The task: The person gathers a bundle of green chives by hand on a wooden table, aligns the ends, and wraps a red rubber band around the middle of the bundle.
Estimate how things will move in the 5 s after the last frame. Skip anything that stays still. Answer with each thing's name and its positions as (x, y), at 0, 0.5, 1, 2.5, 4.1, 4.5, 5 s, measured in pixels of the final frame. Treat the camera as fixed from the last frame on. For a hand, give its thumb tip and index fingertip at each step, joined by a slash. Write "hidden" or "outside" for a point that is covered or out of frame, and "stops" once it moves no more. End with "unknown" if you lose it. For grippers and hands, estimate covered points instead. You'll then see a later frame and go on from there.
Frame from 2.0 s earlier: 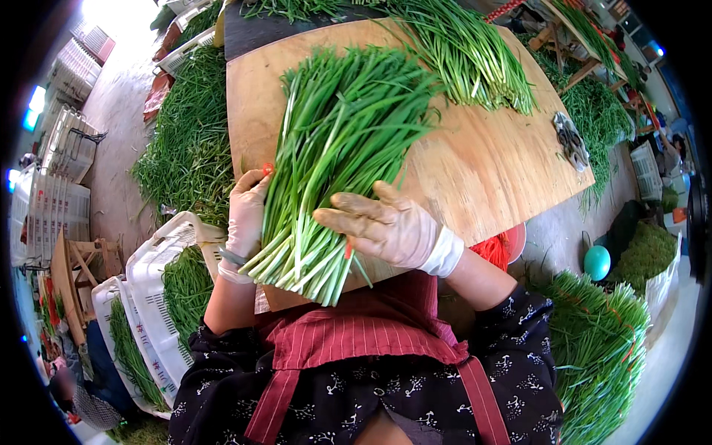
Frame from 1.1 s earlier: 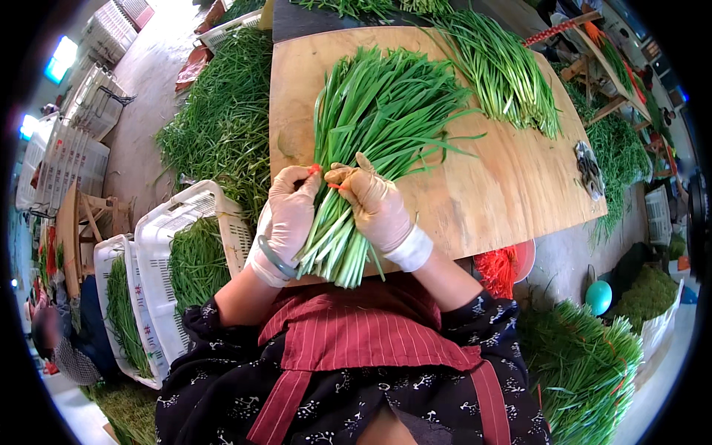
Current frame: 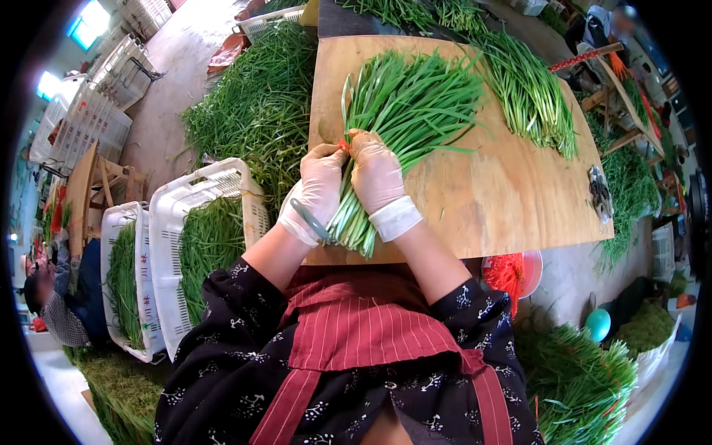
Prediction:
bundle of green chives: (387, 133) (385, 134) (384, 135) (384, 136) (363, 132) (363, 170) (351, 167)
red band: (344, 146) (349, 148) (352, 148) (366, 153) (378, 162) (408, 175) (406, 172)
left hand: (345, 147)/(349, 149) (352, 148)/(355, 150) (353, 150)/(355, 151) (361, 150)/(366, 153) (390, 204)/(357, 164) (413, 224)/(422, 208) (312, 155)/(318, 133)
right hand: (356, 150)/(351, 136) (356, 149)/(356, 147) (360, 151)/(360, 149) (372, 153)/(365, 138) (413, 141)/(413, 147) (401, 148)/(407, 149) (408, 141)/(413, 144)

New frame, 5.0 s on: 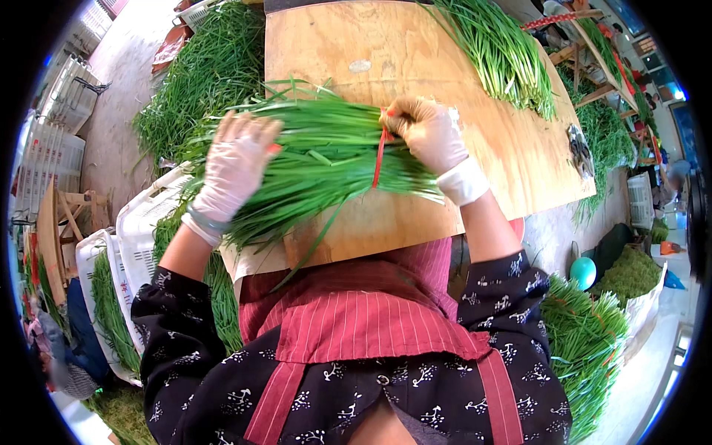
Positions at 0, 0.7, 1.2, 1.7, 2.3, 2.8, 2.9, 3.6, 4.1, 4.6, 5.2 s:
bundle of green chives: (317, 156) (320, 156) (335, 142) (325, 140) (318, 138) (321, 140) (324, 140) (333, 135) (331, 155) (332, 173) (333, 179)
red band: (380, 154) (376, 146) (376, 143) (375, 141) (367, 131) (363, 144) (367, 140) (369, 144) (381, 172) (381, 193) (384, 208)
left hand: (271, 147)/(274, 122) (371, 133)/(374, 103) (369, 178)/(359, 80) (371, 143)/(360, 54) (371, 122)/(361, 96) (353, 115)/(355, 103) (359, 114)/(362, 105) (369, 148)/(367, 95) (363, 188)/(381, 111) (366, 200)/(386, 140) (369, 199)/(387, 160)
right hand: (380, 118)/(385, 120) (380, 103)/(387, 106) (376, 104)/(380, 100) (374, 102)/(378, 99) (364, 84)/(367, 88) (353, 102)/(356, 100) (360, 98)/(360, 97) (365, 118)/(374, 115) (388, 214)/(391, 202) (432, 145)/(438, 147) (503, 177)/(484, 175)

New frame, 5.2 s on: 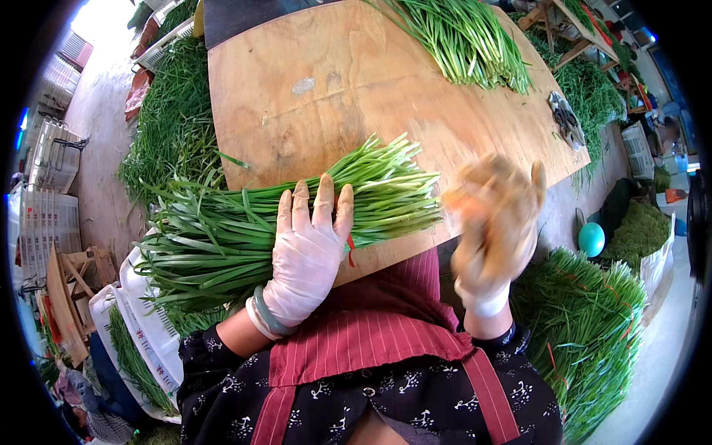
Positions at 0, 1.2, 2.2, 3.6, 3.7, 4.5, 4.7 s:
bundle of green chives: (291, 220) (275, 186) (281, 194) (276, 119) (285, 104) (288, 212) (303, 194)
red band: (349, 239) (339, 177) (287, 188) (326, 180) (338, 179) (354, 173) (356, 169)
left hand: (333, 232)/(342, 189) (327, 191)/(311, 117) (272, 258)/(261, 229) (312, 55)/(282, 28) (299, 61)/(274, 28) (235, 245)/(196, 142) (334, 215)/(337, 119)
right hand: (465, 198)/(444, 196) (352, 183)/(327, 117) (310, 168)/(330, 159) (328, 35)/(335, 9) (316, 28)/outside (345, 147)/(313, 79) (392, 187)/(352, 112)

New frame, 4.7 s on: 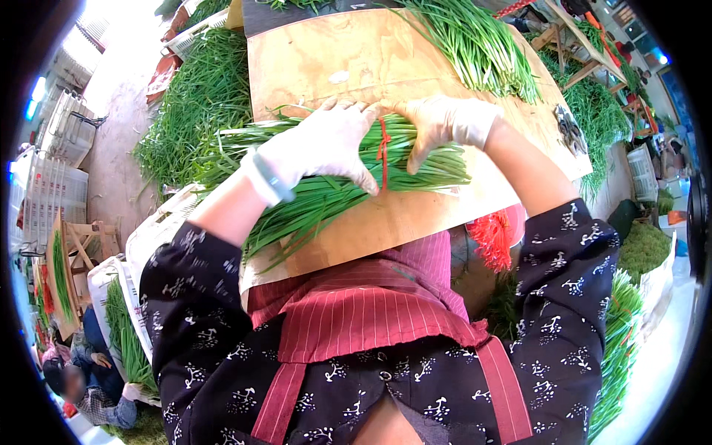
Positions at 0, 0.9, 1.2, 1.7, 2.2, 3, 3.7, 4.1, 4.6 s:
bundle of green chives: (339, 161) (334, 174) (331, 173) (332, 167) (331, 160) (331, 164) (329, 163) (310, 136) (320, 155)
red band: (384, 150) (391, 184) (387, 173) (383, 157) (381, 152) (382, 153) (383, 152) (374, 115) (398, 161)
left hand: (363, 186)/(372, 104) (368, 204)/(380, 146) (365, 171)/(376, 137) (367, 173)/(367, 123) (368, 184)/(367, 121) (354, 194)/(350, 104) (358, 191)/(351, 112) (356, 123)/(356, 95) (377, 142)/(383, 105)
right hand: (415, 168)/(382, 103) (412, 187)/(389, 148) (412, 184)/(390, 134) (409, 176)/(391, 123) (413, 172)/(385, 118) (382, 163)/(381, 149) (377, 148)/(375, 140) (384, 140)/(384, 136) (405, 184)/(399, 187)

